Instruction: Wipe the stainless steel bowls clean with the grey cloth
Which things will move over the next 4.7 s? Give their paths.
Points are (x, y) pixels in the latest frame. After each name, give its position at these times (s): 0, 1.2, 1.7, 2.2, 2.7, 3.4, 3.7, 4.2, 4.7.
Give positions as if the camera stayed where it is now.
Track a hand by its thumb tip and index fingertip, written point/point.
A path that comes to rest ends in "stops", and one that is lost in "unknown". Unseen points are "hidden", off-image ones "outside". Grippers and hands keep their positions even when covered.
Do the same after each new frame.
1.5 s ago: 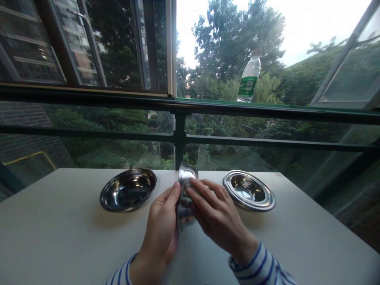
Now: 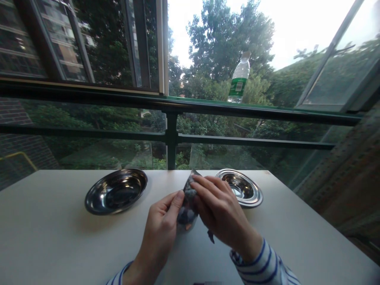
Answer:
small deep stainless steel bowl: (189, 202) (173, 191) (173, 195) (179, 200) (172, 192) (175, 192) (178, 192) (183, 200) (176, 193)
grey cloth: (194, 199) (174, 199) (179, 199) (191, 196) (179, 203) (177, 210) (176, 208) (183, 198) (174, 209)
left hand: (188, 194)/(194, 199) (167, 182)/(171, 180) (167, 184)/(170, 182) (167, 183)/(172, 182) (165, 182)/(169, 183) (170, 183)/(173, 186) (173, 184)/(177, 187) (177, 189)/(184, 188) (172, 184)/(179, 183)
right hand: (198, 198)/(190, 183) (182, 216)/(171, 202) (187, 218)/(178, 202) (190, 213)/(181, 197) (188, 219)/(177, 205) (181, 226)/(170, 215) (182, 221)/(171, 209) (188, 214)/(179, 199) (184, 225)/(173, 213)

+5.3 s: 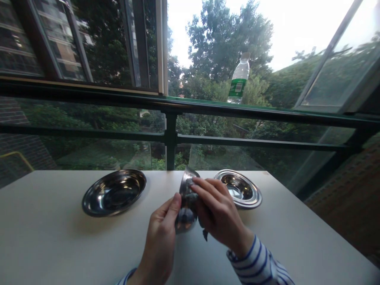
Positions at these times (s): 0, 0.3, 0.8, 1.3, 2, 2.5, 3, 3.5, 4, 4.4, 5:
small deep stainless steel bowl: (187, 203) (190, 202) (192, 208) (197, 211) (197, 213) (195, 207) (184, 199) (181, 194) (183, 194) (191, 204) (195, 208)
grey cloth: (194, 197) (194, 199) (199, 197) (204, 200) (206, 200) (198, 210) (182, 212) (181, 210) (183, 209) (204, 208) (207, 204)
left hand: (183, 193)/(191, 194) (187, 198)/(194, 202) (191, 202)/(195, 214) (193, 204)/(197, 218) (192, 205)/(195, 221) (190, 203)/(194, 214) (178, 192)/(185, 200) (174, 186)/(181, 197) (177, 197)/(187, 199) (186, 201)/(190, 217) (190, 203)/(191, 223)
right hand: (194, 209)/(186, 193) (198, 207)/(189, 191) (203, 202)/(193, 191) (206, 197)/(196, 187) (209, 195)/(197, 187) (203, 214)/(189, 203) (192, 236)/(178, 225) (192, 231)/(178, 221) (193, 228)/(179, 216) (206, 206)/(196, 189) (205, 203)/(194, 189)

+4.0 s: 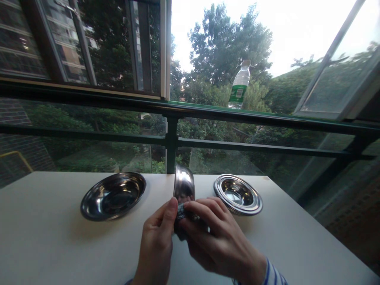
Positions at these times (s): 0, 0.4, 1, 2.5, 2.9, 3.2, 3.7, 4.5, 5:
small deep stainless steel bowl: (184, 199) (191, 210) (196, 213) (186, 202) (188, 205) (191, 210) (196, 216) (185, 204) (190, 209)
grey cloth: (183, 215) (205, 214) (208, 210) (180, 210) (183, 210) (188, 212) (204, 208) (184, 210) (193, 206)
left hand: (178, 202)/(187, 205) (187, 207)/(190, 224) (191, 209)/(191, 229) (181, 205)/(188, 205) (183, 205)/(190, 205) (188, 208)/(192, 218) (192, 212)/(194, 231) (178, 193)/(183, 200) (185, 205)/(192, 210)
right hand: (193, 234)/(179, 222) (207, 212)/(197, 194) (206, 209)/(195, 194) (191, 224)/(184, 205) (193, 223)/(183, 205) (198, 218)/(188, 201) (205, 206)/(196, 193) (184, 237)/(172, 229) (197, 218)/(188, 203)

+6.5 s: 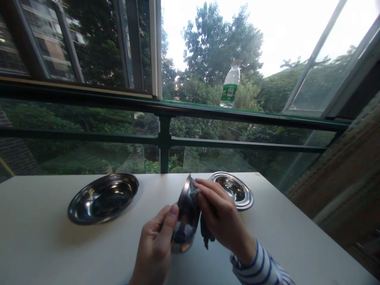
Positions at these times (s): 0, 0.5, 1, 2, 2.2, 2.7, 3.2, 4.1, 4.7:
small deep stainless steel bowl: (186, 215) (178, 209) (178, 206) (181, 211) (175, 212) (176, 200) (176, 201) (186, 210) (186, 211)
grey cloth: (202, 211) (181, 206) (175, 211) (202, 215) (181, 205) (173, 210) (170, 214) (187, 215) (187, 216)
left hand: (179, 207)/(184, 221) (171, 203)/(177, 212) (171, 202)/(176, 212) (173, 205)/(178, 218) (170, 202)/(178, 206) (170, 201)/(178, 204) (166, 199)/(173, 198) (179, 208)/(186, 203) (181, 209)/(187, 207)
right hand: (198, 202)/(189, 189) (190, 221)/(180, 207) (186, 226)/(175, 213) (199, 201)/(190, 189) (187, 224)/(177, 209) (181, 229)/(171, 220) (178, 237)/(167, 229) (196, 212)/(187, 202) (194, 214)/(184, 205)

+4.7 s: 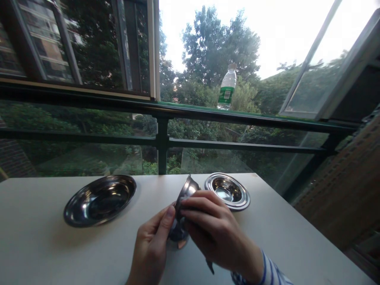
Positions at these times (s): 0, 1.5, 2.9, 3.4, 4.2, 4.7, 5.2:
small deep stainless steel bowl: (183, 211) (179, 205) (184, 217) (176, 208) (181, 214) (177, 207) (188, 209)
grey cloth: (184, 217) (172, 211) (208, 217) (198, 222) (198, 210) (174, 211) (205, 213)
left hand: (178, 210)/(184, 208) (171, 206)/(179, 203) (173, 207)/(180, 216) (170, 208)/(174, 207) (173, 202)/(178, 196) (174, 199)/(180, 200) (182, 211)/(186, 202)
right hand: (191, 214)/(181, 206) (183, 224)/(173, 214) (199, 195)/(191, 187) (199, 202)/(190, 196) (198, 207)/(189, 195) (182, 231)/(171, 220) (202, 198)/(193, 188)

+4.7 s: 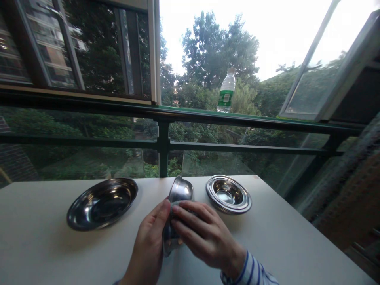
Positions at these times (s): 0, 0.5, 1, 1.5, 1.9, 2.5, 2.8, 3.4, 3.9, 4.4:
small deep stainless steel bowl: (178, 211) (189, 212) (184, 214) (186, 213) (185, 214) (188, 221) (188, 219) (179, 216) (180, 220) (186, 221)
grey cloth: (175, 214) (206, 217) (202, 215) (192, 215) (192, 211) (211, 221) (210, 219) (181, 217) (197, 221) (203, 220)
left hand: (175, 202)/(181, 203) (183, 214)/(187, 205) (178, 211)/(183, 202) (182, 214)/(187, 206) (181, 213)/(186, 205) (183, 214)/(188, 209) (181, 213)/(186, 208) (174, 208)/(179, 208) (173, 206)/(177, 206) (181, 213)/(187, 208)
right hand: (183, 234)/(172, 223) (202, 201)/(194, 191) (198, 207)/(188, 198) (195, 212)/(185, 203) (193, 209)/(184, 199) (204, 193)/(195, 188) (203, 196)/(194, 190) (191, 220)/(179, 209) (194, 212)/(184, 198) (198, 205)/(189, 194)

